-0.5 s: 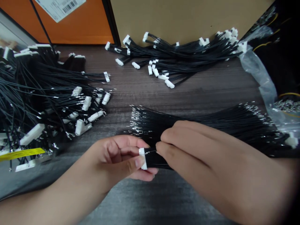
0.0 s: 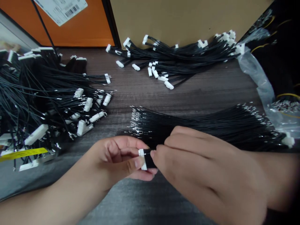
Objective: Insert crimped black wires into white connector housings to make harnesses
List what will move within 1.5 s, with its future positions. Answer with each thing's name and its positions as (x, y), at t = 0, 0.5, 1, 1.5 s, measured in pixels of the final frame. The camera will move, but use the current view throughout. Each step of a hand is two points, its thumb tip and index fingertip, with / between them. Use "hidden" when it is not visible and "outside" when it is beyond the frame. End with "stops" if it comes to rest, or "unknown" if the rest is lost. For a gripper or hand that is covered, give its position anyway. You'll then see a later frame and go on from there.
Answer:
left hand: (162, 161)/(151, 150) (154, 159)/(152, 149) (151, 158)/(149, 148) (161, 161)/(154, 151)

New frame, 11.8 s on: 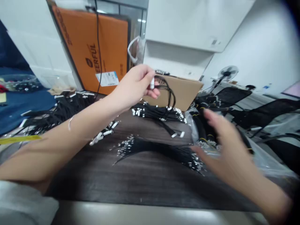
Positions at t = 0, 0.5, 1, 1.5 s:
black wire harness with white connectors: (168, 86) (161, 85) (153, 174) (157, 182)
left hand: (154, 74)/(157, 80) (142, 75)/(142, 79) (139, 173)/(138, 178) (132, 204)/(141, 202)
right hand: (182, 138)/(195, 107) (166, 102)/(168, 97) unknown

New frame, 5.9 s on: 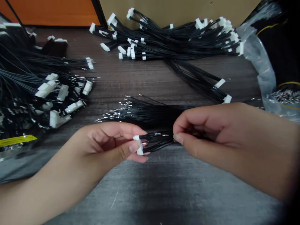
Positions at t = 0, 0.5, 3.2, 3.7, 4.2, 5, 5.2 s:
black wire harness with white connectors: (157, 144) (157, 142) (149, 149) (148, 148) (149, 147) (148, 150) (148, 151)
few crimped black wires: (171, 137) (168, 137) hidden (171, 145) (175, 144) (171, 146) (171, 146)
left hand: (151, 143)/(150, 136) (153, 146)/(151, 137) (149, 149)/(156, 144) (150, 153)/(155, 144) (150, 152)/(152, 141) (152, 153)/(155, 142) (153, 156)/(155, 142)

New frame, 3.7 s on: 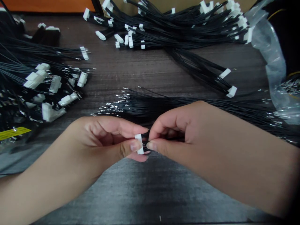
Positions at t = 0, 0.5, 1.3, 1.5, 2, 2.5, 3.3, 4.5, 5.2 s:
black wire harness with white connectors: (146, 142) (148, 141) (147, 144) (147, 145) (146, 146) (150, 138) (155, 137) (150, 140) (149, 140)
few crimped black wires: (171, 139) (175, 138) (171, 140) (170, 140) (164, 139) (161, 134) (165, 144) (155, 144) (153, 140)
left hand: (149, 147)/(153, 137) (148, 145)/(151, 134) (151, 147)/(154, 135) (152, 150)/(154, 135) (153, 153)/(149, 148) (160, 151)/(147, 133) (152, 152)/(144, 135) (152, 150)/(145, 134) (151, 147)/(147, 135)
right hand: (158, 139)/(152, 148) (156, 139)/(161, 146) (153, 138)/(150, 155) (156, 141)/(154, 159) (153, 140)/(155, 159) (163, 135)/(163, 147) (192, 139)/(187, 165) (169, 140)/(170, 156) (159, 133)/(159, 149)

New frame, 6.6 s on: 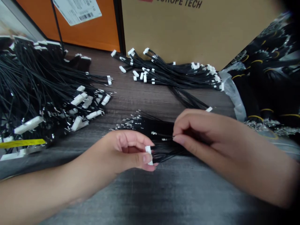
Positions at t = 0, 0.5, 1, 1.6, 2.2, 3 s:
black wire harness with white connectors: (169, 152) (164, 157) (164, 157) (163, 158) (163, 158) (160, 159)
few crimped black wires: (169, 136) (172, 157) (170, 155) (170, 158) (170, 157) (163, 157)
left hand: (160, 158)/(156, 149) (158, 162)/(157, 151) (158, 164)/(154, 152) (160, 163)/(157, 155) stops
right hand: (175, 134)/(179, 148) (181, 150)/(184, 168) (182, 147)/(182, 162) (175, 151)/(183, 167) (177, 149)/(181, 167) (167, 153)/(173, 167)

